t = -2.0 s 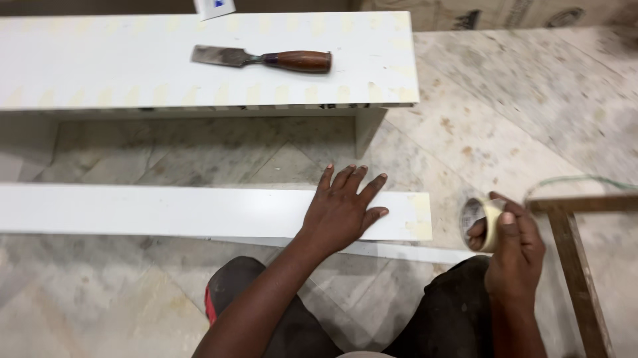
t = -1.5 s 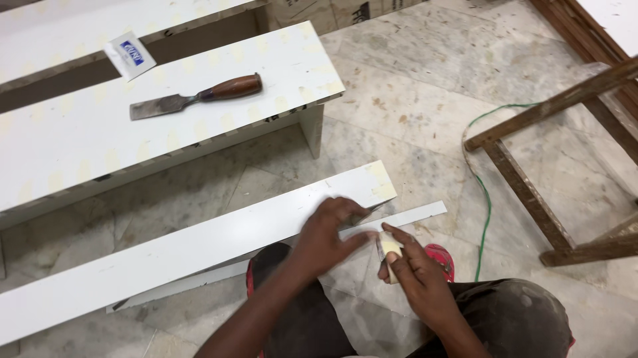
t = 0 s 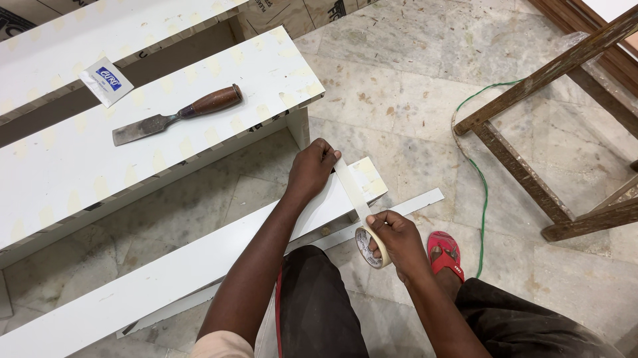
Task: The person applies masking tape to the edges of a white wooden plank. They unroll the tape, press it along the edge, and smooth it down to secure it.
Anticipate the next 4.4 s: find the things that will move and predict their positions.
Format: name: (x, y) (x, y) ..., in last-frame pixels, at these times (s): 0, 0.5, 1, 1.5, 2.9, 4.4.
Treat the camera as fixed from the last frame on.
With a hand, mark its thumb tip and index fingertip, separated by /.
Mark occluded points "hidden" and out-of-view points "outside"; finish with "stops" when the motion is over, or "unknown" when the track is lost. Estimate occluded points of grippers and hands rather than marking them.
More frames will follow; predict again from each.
roll of masking tape: (372, 247) (369, 241) (354, 229) (349, 225) hidden (339, 257)
left hand: (339, 152)/(330, 160) (336, 152)/(328, 160) (346, 169)/(335, 174) (348, 170)/(333, 169) (350, 194)/(349, 174) (319, 185)/(314, 188)
right hand: (369, 216)/(368, 227) (366, 213)/(364, 223) (359, 208)/(356, 214) (354, 205)/(351, 212) (334, 211)/(327, 204) (337, 240)/(335, 225)

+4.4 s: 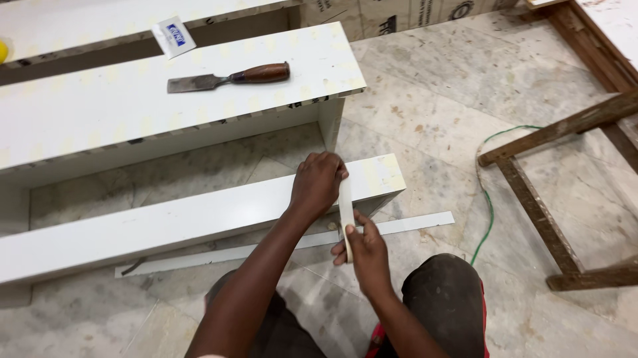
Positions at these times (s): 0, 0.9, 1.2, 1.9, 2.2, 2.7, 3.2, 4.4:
roll of masking tape: (346, 242) (354, 231) (354, 229) (350, 231) (346, 230) (342, 224) (338, 221) hidden
left hand: (343, 171)/(338, 173) (341, 151)/(335, 156) (339, 149)/(334, 153) (338, 153)/(333, 155) (339, 153)/(334, 155) (340, 167)/(338, 165) (343, 166)/(336, 162) (344, 185)/(341, 160)
right hand: (348, 224)/(348, 213) (355, 213)/(357, 209) (355, 213)/(358, 207) (353, 218)/(357, 211) (351, 214)/(351, 212) (349, 207)/(342, 212) (346, 202)/(339, 207) (352, 189)/(348, 178)

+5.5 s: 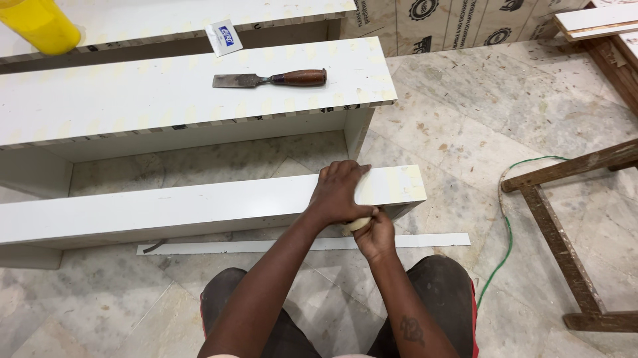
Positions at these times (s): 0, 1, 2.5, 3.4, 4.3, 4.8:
roll of masking tape: (360, 222) (331, 250) (334, 234) (332, 233) (332, 227) hidden
left hand: (371, 210)/(365, 163) (332, 176)/(326, 175) (332, 150)/(326, 153) (335, 174)/(330, 175) (345, 171)/(333, 172) (335, 215)/(332, 170)
right hand: (373, 205)/(365, 194) (334, 235)/(339, 221) (338, 216)/(341, 213) (335, 217)/(332, 217) (337, 211)/(335, 212) (343, 219)/(333, 212)

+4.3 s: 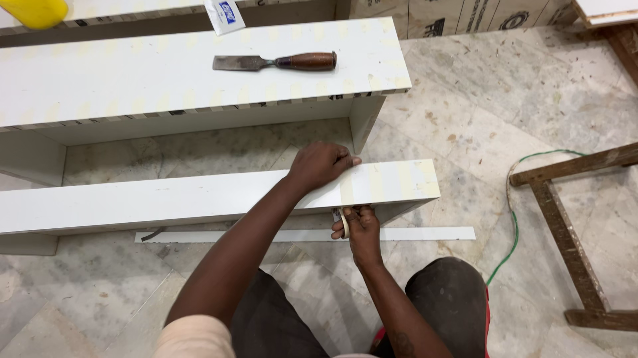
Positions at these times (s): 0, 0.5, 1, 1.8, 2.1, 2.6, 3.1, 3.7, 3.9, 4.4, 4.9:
roll of masking tape: (341, 223) hidden hidden hidden (353, 219) (340, 220) (473, 210) (421, 148) (422, 146) (441, 145) (336, 133)
left hand: (356, 165)/(343, 165) (345, 212)/(342, 164) (349, 208)/(346, 161) (346, 190)/(349, 163) (345, 208)/(347, 162) (364, 189)/(346, 158) (365, 170)/(351, 167) (352, 152)/(337, 147) (342, 148)/(315, 132) (177, 155)/(150, 136) (314, 163)/(305, 133)
right hand: (346, 206)/(344, 207) (352, 214)/(341, 207) (355, 207)/(355, 191) (354, 183)/(338, 178) (369, 204)/(356, 193) (358, 202)/(344, 198) (457, 213)/(469, 200) (389, 165)/(397, 141) (391, 163)/(400, 140) (415, 158)/(422, 138) (315, 143)/(324, 121)

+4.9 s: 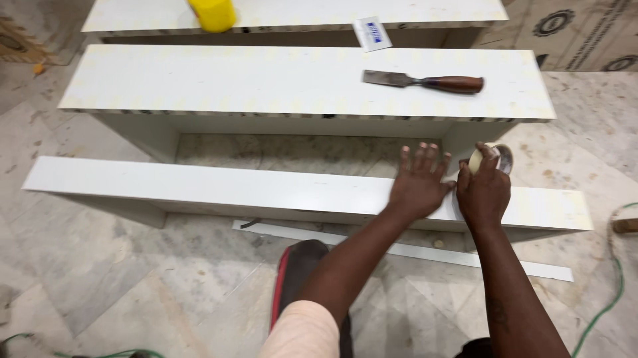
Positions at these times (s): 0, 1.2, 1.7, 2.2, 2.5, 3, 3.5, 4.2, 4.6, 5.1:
roll of masking tape: (491, 160) (484, 163) (484, 168) (472, 168) (472, 167) (470, 165) (497, 249) (441, 258) (451, 249) (449, 256)
left hand: (454, 184)/(445, 154) (430, 176)/(420, 142) (311, 153)/(296, 115) (437, 182)/(429, 154) (386, 170)/(374, 161) (349, 172)/(340, 147) (411, 224)/(413, 179) (448, 253)/(442, 235) (457, 218)/(447, 219) (459, 175)/(452, 174)
right hand: (463, 166)/(480, 147) (455, 172)/(465, 152) (455, 175)/(465, 156) (444, 173)/(451, 155) (444, 171)/(452, 156) (442, 170)/(453, 151) (488, 246)/(502, 234) (450, 258)/(454, 233) (458, 247)/(467, 234) (460, 239)/(456, 235)

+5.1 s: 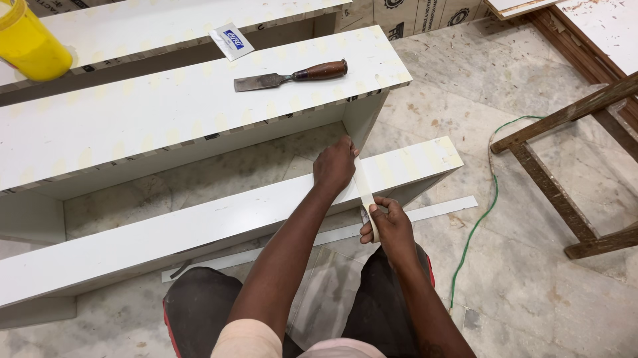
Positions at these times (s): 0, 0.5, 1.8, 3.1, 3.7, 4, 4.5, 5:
roll of masking tape: (371, 223) (370, 219) (368, 219) (358, 213) (358, 212) (357, 212) (361, 210) hidden
left hand: (355, 149)/(350, 151) (356, 142)/(348, 141) (352, 137)/(344, 141) (346, 166)/(345, 167) (359, 146)/(351, 158) (361, 150)/(343, 171) (374, 204)/(365, 159) (361, 191)/(364, 168)
right hand: (373, 204)/(371, 202) (373, 200)/(370, 199) (371, 199)/(369, 199) (361, 195)/(357, 198) stops

